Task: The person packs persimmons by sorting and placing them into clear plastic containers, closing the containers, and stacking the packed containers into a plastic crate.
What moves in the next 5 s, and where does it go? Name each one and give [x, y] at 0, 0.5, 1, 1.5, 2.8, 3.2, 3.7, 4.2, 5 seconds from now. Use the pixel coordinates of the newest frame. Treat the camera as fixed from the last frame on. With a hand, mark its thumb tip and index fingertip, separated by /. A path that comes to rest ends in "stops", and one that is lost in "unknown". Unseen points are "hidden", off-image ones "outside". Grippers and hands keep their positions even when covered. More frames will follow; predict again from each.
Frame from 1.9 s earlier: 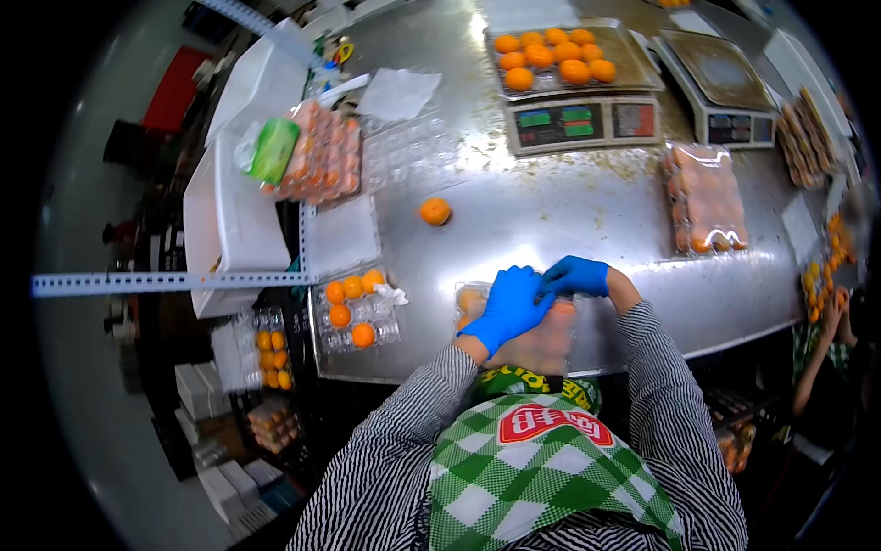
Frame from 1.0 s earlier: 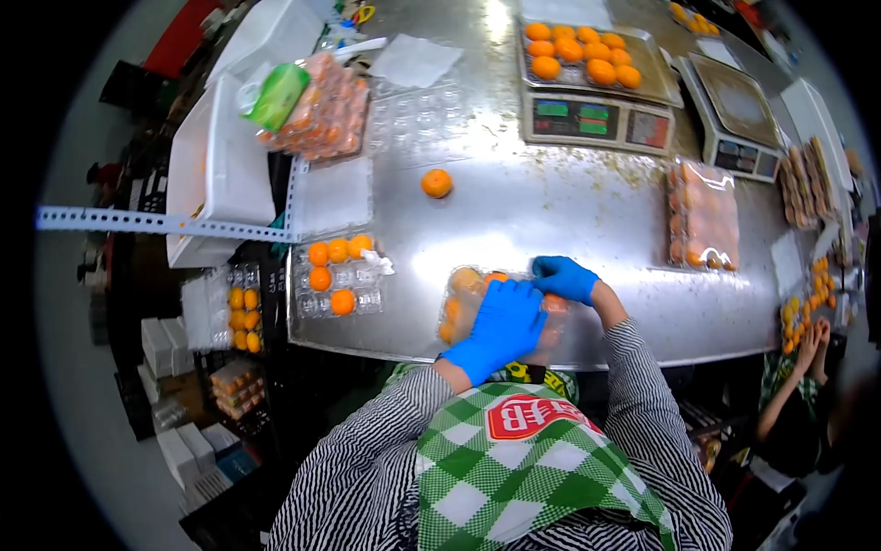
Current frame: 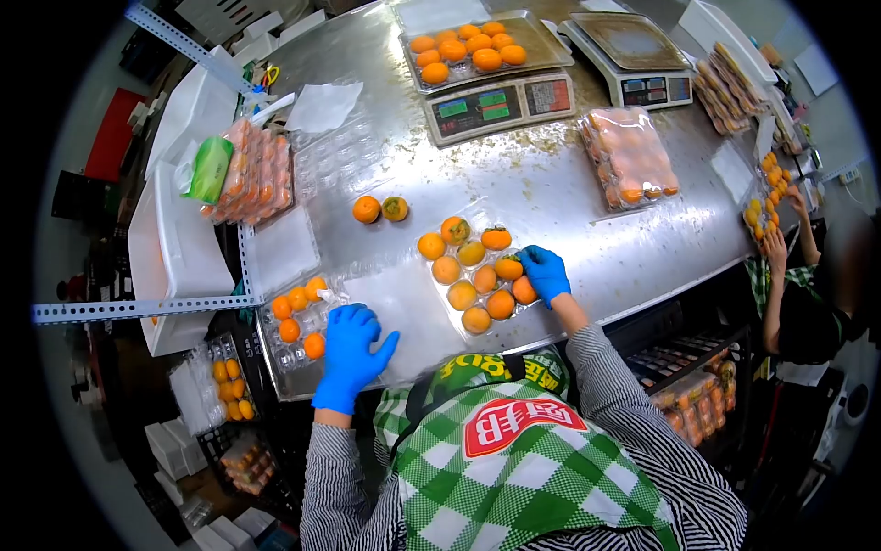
clear plastic clamshell container: [438, 295] [451, 279] [443, 283] [452, 292] [440, 283] stops
yellowish persimmon: [395, 208] [395, 208] [395, 208] [358, 199] [184, 385] [189, 369] [201, 357] [200, 350] [189, 347]
left hand: [393, 338]/[376, 338] [406, 344]/[392, 337] [379, 243]/[358, 224] [403, 196]/[395, 189] [251, 350]/[231, 340] [232, 346]/[216, 345] [230, 345]/[215, 344] [220, 342]/[214, 340] [218, 347]/[208, 324]
right hand: [521, 254]/[520, 255] [534, 287]/[534, 287] [523, 320]/[530, 311] [523, 327]/[526, 321] [534, 317]/[531, 317] stops

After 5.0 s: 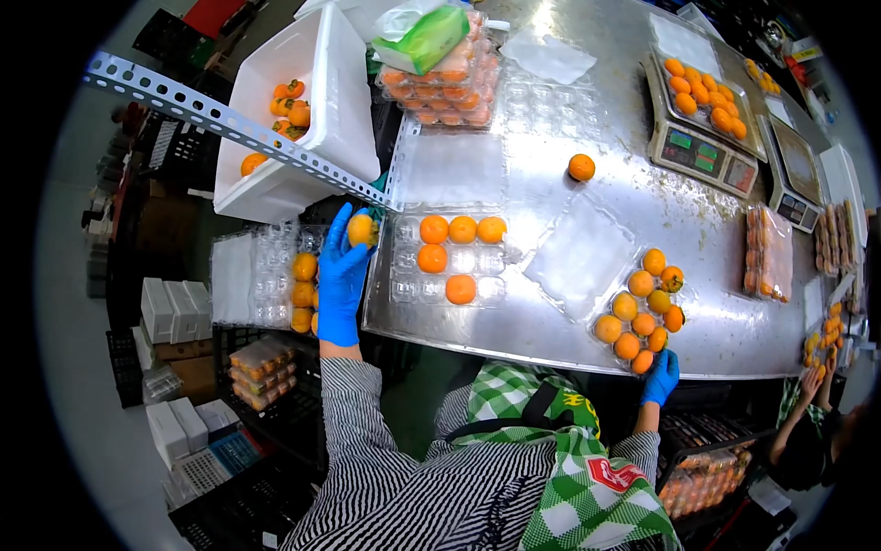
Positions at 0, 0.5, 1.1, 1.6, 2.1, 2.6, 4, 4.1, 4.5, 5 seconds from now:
yellowish persimmon: [362, 230] [331, 229] [326, 240] stops
left hand: [364, 244]/[349, 207] [347, 237]/[320, 214] [335, 244]/[319, 233] [345, 238]/[331, 242] [574, 311]/[578, 302] [599, 316]/[603, 310] [648, 357]/[646, 350] [643, 354]/[641, 348] [618, 337]/[618, 335] [645, 385]/[652, 347]
right hand: [663, 352]/[658, 352] [664, 352]/[659, 352] [663, 351]/[658, 352] [661, 352]/[661, 352] [669, 360]/[675, 351] [660, 344]/[673, 333] [669, 345]/[673, 338] [670, 342]/[678, 335] [641, 369]/[662, 354] [674, 371]/[650, 351]

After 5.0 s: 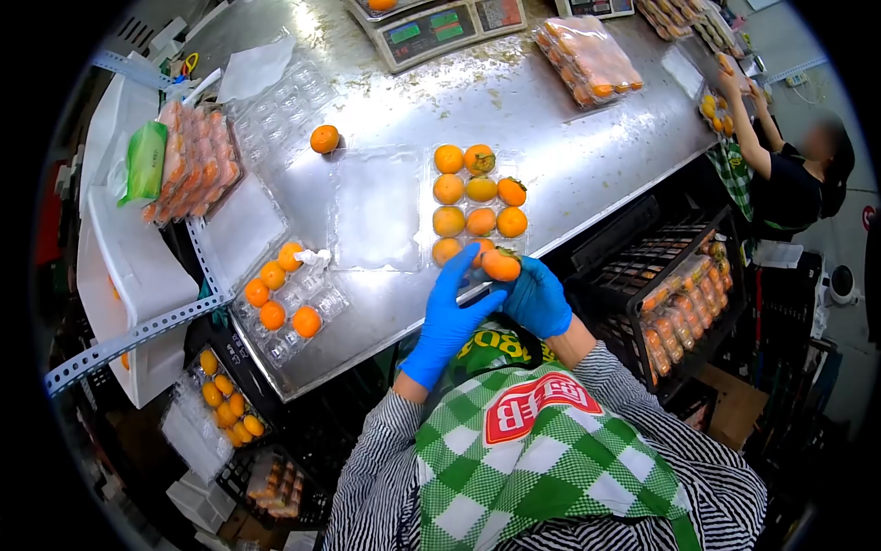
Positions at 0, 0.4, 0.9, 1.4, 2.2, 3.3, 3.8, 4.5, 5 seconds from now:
pinkish-orange persimmon: [501, 264] [467, 275] [444, 287] [398, 306] [411, 299] [458, 245] outside outside outside
left hand: [497, 291]/[477, 250] [474, 294]/[448, 273] [439, 324]/[416, 288] [375, 320]/[373, 297] [386, 298]/[385, 293] [432, 236]/[443, 240] [396, 238]/[408, 239] [401, 234]/[407, 234] [415, 240]/[417, 241]
right hand: [524, 253]/[485, 252] [489, 274]/[471, 259] [465, 292]/[441, 282] [405, 318]/[396, 304] [414, 306]/[406, 294] [462, 262]/[455, 218] [431, 6]/outside [495, 10]/outside outside

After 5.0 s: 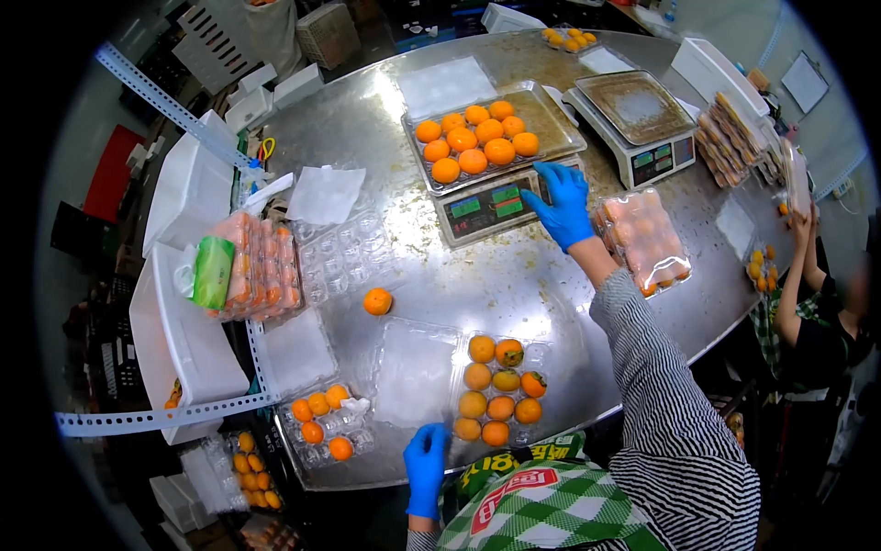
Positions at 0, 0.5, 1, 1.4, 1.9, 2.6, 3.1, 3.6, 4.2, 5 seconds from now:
bright orange persimmon: [500, 152] [499, 150] [506, 152] [447, 276] [432, 280] stops
orange persimmon: [496, 433] [496, 433] [496, 433] [496, 433] [496, 433] [496, 433] [494, 432] [489, 438] [485, 428] [508, 305]
left hand: [440, 431]/[443, 428] [441, 437]/[441, 434] [442, 435]/[441, 431] [449, 433]/[445, 427] [437, 438]/[436, 435] [428, 450]/[426, 444] [426, 463]/[424, 457] [444, 473]/[441, 452] [491, 453]/[468, 426] [495, 399]/[470, 368]
right hand: [527, 194]/[538, 166] [496, 164]/[511, 141] [498, 169]/[517, 142] [447, 293]/[449, 263] [465, 293]/[466, 263] [548, 407]/[549, 394] [496, 455]/[499, 434] [502, 444]/[488, 443] [499, 448]/[489, 420] [499, 326]/[512, 283]

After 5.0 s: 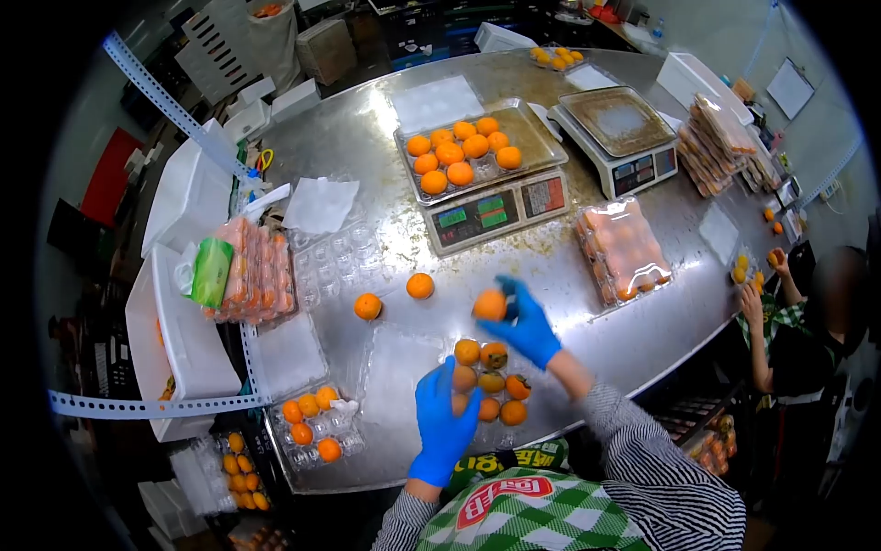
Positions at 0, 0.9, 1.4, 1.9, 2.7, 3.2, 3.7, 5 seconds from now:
orange persimmon: [490, 306] [484, 164] stops
left hand: [478, 393]/[453, 362] [436, 412]/[425, 400] [438, 438]/[431, 427] [438, 456]/[432, 448] [440, 464]/[433, 455] [448, 462]/[440, 456] [448, 457]/[440, 450] [458, 446]/[441, 434]
right hand: [481, 323]/[493, 284] [541, 274]/[546, 258] [544, 399]/[546, 382] [521, 402]/[530, 375] [528, 394]/[530, 375] [487, 370]/[494, 342] [519, 370]/[507, 341] [502, 379]/[507, 354]

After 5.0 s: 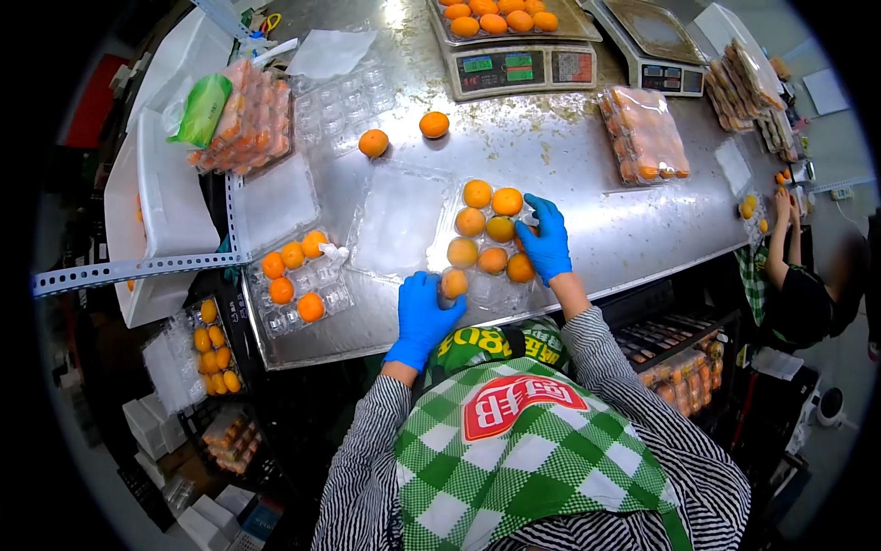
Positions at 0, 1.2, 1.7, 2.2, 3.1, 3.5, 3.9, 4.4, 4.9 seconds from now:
pale orange persimmon: [454, 282] [439, 269] [455, 278] [452, 274] [452, 274] hidden hidden hidden hidden
yellow-orange persimmon: [476, 194] [476, 194] [475, 191] [495, 179] [469, 295] [480, 261] [408, 283] [199, 314] [193, 315]
left hand: [461, 299]/[443, 283] [441, 287]/[435, 256] [458, 293]/[451, 268] [453, 294]/[447, 263] [458, 296]/[462, 285] [450, 282]/[457, 276] [410, 295]/[387, 275] [204, 312]/[183, 317] [194, 309]/[184, 311]
right hand: [518, 226]/[526, 198] [451, 274]/[450, 292] [468, 199]/[478, 179] [520, 164]/[476, 156] [475, 315]/[470, 273] [478, 282]/[480, 245] [414, 302]/[400, 264] [378, 307]/[362, 281] [370, 316]/[358, 298]

